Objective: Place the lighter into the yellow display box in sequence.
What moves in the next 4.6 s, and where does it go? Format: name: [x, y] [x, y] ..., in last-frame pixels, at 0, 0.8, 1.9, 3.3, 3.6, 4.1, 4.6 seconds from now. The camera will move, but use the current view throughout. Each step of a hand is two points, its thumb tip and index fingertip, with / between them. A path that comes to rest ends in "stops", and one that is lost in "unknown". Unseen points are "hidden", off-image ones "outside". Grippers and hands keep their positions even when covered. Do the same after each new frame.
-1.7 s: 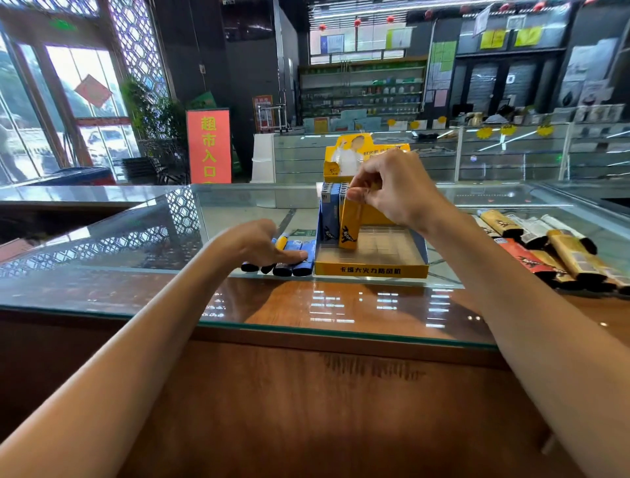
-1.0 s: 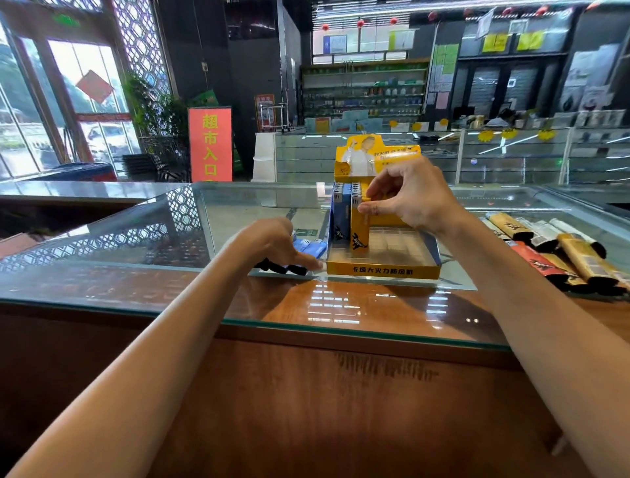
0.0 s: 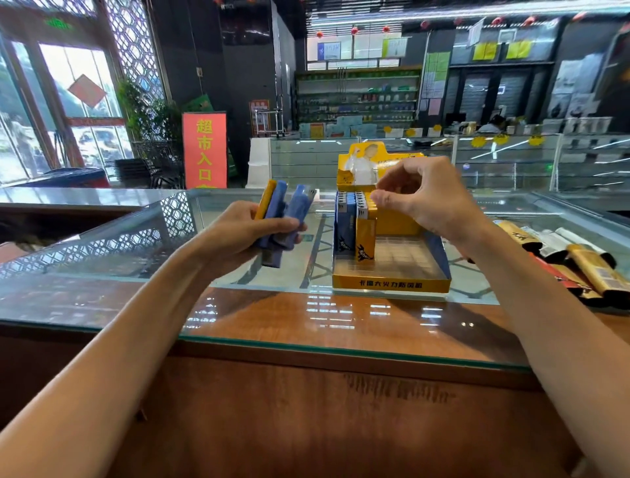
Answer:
blue lighter: [294, 215] [341, 191] [340, 229] [334, 225] [334, 225] [334, 225] hidden
blue lighter: [274, 246] [309, 236] [289, 235] [305, 252] [310, 242] [320, 217] [340, 219]
blue lighter: [274, 209] [298, 201] [281, 205] [299, 220] [299, 211] [299, 213] [285, 211]
yellow lighter: [264, 203] [287, 195] [270, 200] [286, 212] [285, 204] [283, 209] [271, 205]
left hand: [297, 226]/[298, 228] [324, 202]/[339, 210] [306, 214]/[309, 210] [320, 233]/[335, 234] [316, 222]/[329, 220] [318, 224]/[341, 224] [309, 210]/[317, 218]
right hand: [367, 194]/[374, 186] [364, 166]/[361, 167] [342, 197]/[345, 193] [319, 198]/[319, 198] [312, 211]/[317, 208] [339, 194]/[317, 181] [347, 190]/[351, 181]

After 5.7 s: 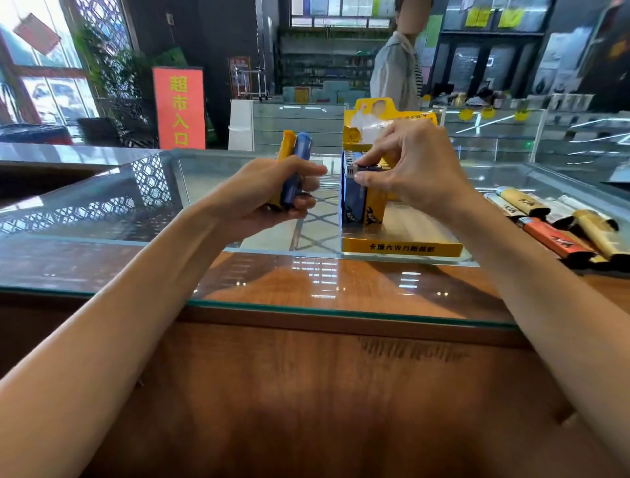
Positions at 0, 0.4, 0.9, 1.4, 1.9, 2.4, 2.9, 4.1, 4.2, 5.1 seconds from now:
blue lighter: [295, 169] [322, 177] [331, 174] [367, 177] [357, 196] [355, 196] [352, 201] [251, 192] stops
yellow lighter: [282, 166] [298, 176] [300, 176] [280, 168] [284, 170] [285, 172] [288, 174] [388, 184] [383, 196] [275, 194]
left hand: [325, 171]/[328, 176] [331, 176]/[356, 180] [330, 168]/[366, 185] [313, 153]/[326, 172] [317, 152]/[328, 179] [319, 156]/[331, 182] [320, 155]/[335, 186] [334, 183]/[347, 185] [331, 183]/[344, 185] [355, 242]/[357, 222]
right hand: [352, 172]/[355, 156] [358, 140]/[345, 129] [355, 153]/[332, 136] [361, 152]/[372, 143] [348, 166]/[358, 152] [354, 162]/[364, 152] [355, 174]/[358, 166] [403, 165]/[400, 150] [391, 174]/[391, 160] [413, 254]/[417, 221]

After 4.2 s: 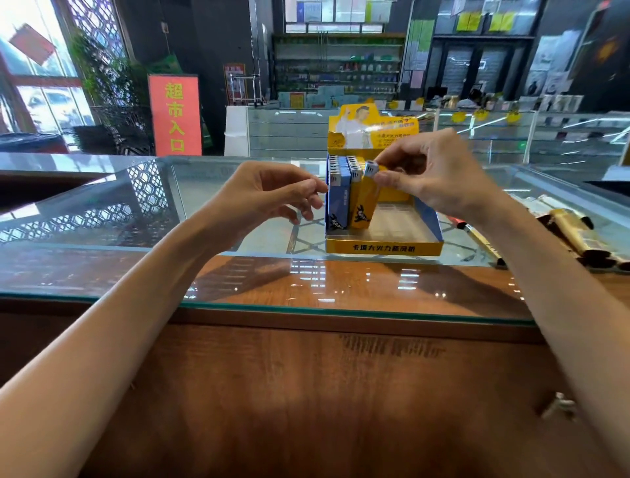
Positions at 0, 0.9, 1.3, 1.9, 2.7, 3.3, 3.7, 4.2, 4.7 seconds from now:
yellow display box: [380, 186] [371, 187] [285, 183] stops
yellow lighter: [365, 198] [259, 198] stops
red lighter: [532, 238] [532, 238] [532, 238] [532, 238] [491, 233] [454, 237] [456, 244] [447, 256] [403, 221]
gold lighter: hidden hidden [496, 243] [496, 243] [460, 241] [413, 250] [401, 252] hidden hidden
bunch of gold lighters: hidden hidden [485, 207] [485, 207] [458, 199] [417, 204] stops
pile of gold and white lighters: [575, 231] [575, 231] [575, 231] [575, 231] [523, 236] [485, 230] stops
left hand: [312, 187]/[326, 188] [339, 243]/[341, 224] [246, 242]/[260, 218] [338, 184]/[340, 172] [493, 242]/[475, 214] [446, 204]/[385, 244] [460, 235]/[406, 234] [463, 233]/[415, 243] [443, 240]/[428, 220]
right hand: [371, 177]/[371, 164] [395, 253]/[399, 222] [301, 244]/[321, 219] [505, 169]/[501, 159] [485, 210]/[487, 193] [510, 192]/[502, 187] [544, 265]/[536, 248] stops

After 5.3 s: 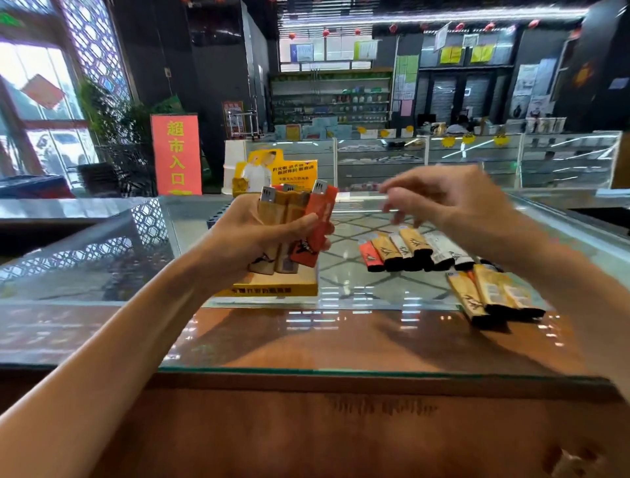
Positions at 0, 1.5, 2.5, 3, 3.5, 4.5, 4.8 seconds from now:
red lighter: [313, 224] [273, 220] [258, 221] [247, 223] stops
gold lighter: [293, 232] [170, 231] [201, 210] [279, 219] [284, 221] [244, 223] [244, 223]
gold lighter: [267, 231] [149, 244] [160, 247] [170, 250] [200, 257] [275, 247] [304, 205]
red lighter: [280, 197] [169, 240] [181, 245] [198, 241] [215, 237] [244, 263] [240, 281]
left hand: [317, 221]/[325, 216] [188, 221]/[214, 221] [200, 216]/[233, 231] [205, 223]/[208, 255] [216, 260]/[244, 244] [273, 255]/[284, 265] [270, 259]/[274, 280]
right hand: [388, 198]/[378, 195] [270, 208]/[278, 201] [236, 191]/[223, 182] [286, 204]/[291, 191] [292, 206]/[294, 196] [279, 220]/[277, 217] [309, 192]/[312, 181]

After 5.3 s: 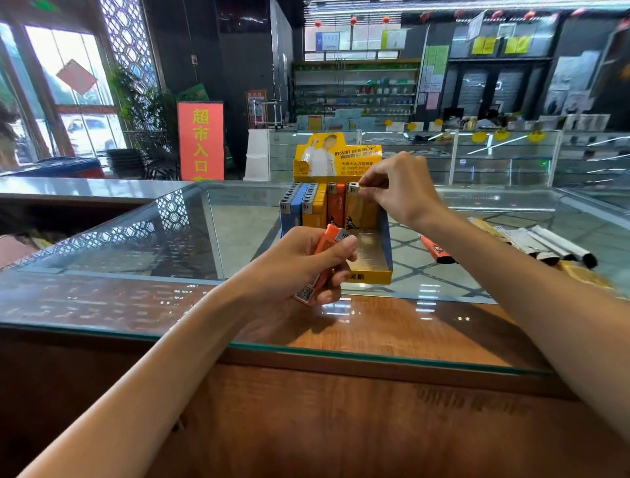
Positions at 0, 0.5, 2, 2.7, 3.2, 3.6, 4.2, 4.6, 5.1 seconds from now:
red lighter: [321, 264] [334, 257] [335, 209] stops
bunch of gold lighters: [476, 238] [476, 238] [476, 238] [476, 238] [476, 238] [476, 238] [476, 238] [461, 252] [462, 255]
left hand: [357, 242]/[357, 265] [345, 238]/[374, 239] [394, 352]/[402, 321] [393, 350]/[400, 320] [393, 350]/[400, 320] [392, 350]/[402, 320] [396, 352]/[406, 321] stops
right hand: [356, 186]/[357, 179] [359, 182]/[365, 166] [335, 190]/[339, 178] [337, 198]/[336, 176] [339, 192]/[339, 179] [342, 196]/[340, 182] [467, 180]/[517, 208] [404, 246]/[451, 242] [432, 258]/[450, 258]

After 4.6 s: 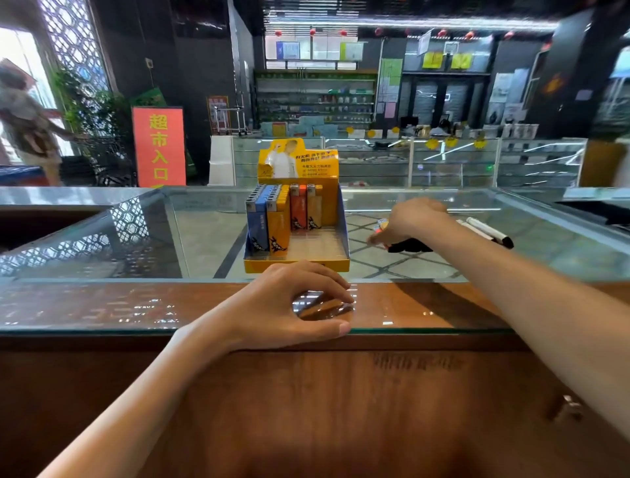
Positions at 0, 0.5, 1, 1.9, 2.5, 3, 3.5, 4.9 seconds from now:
red lighter: [380, 235] [392, 240] [404, 245] [364, 205] [343, 200] [307, 204] [303, 205] hidden
red lighter: hidden hidden hidden [379, 209] [373, 214] [382, 203] [377, 206] [299, 208]
bunch of gold lighters: [406, 239] [404, 240] [383, 227] [403, 193] [399, 196] [406, 190] [402, 191] [392, 199]
left hand: [352, 326]/[359, 299] [352, 324]/[359, 299] [353, 301]/[359, 283] [346, 204]/[350, 202] [333, 202]/[326, 172] [313, 193]/[309, 182] [302, 194]/[294, 182] [308, 188]/[301, 176]
right hand: [362, 240]/[401, 234] [385, 248]/[399, 247] [381, 246]/[400, 234] [366, 221]/[348, 211] [360, 226]/[349, 221] [372, 209]/[366, 204] [368, 212]/[362, 208] [364, 211]/[358, 218]

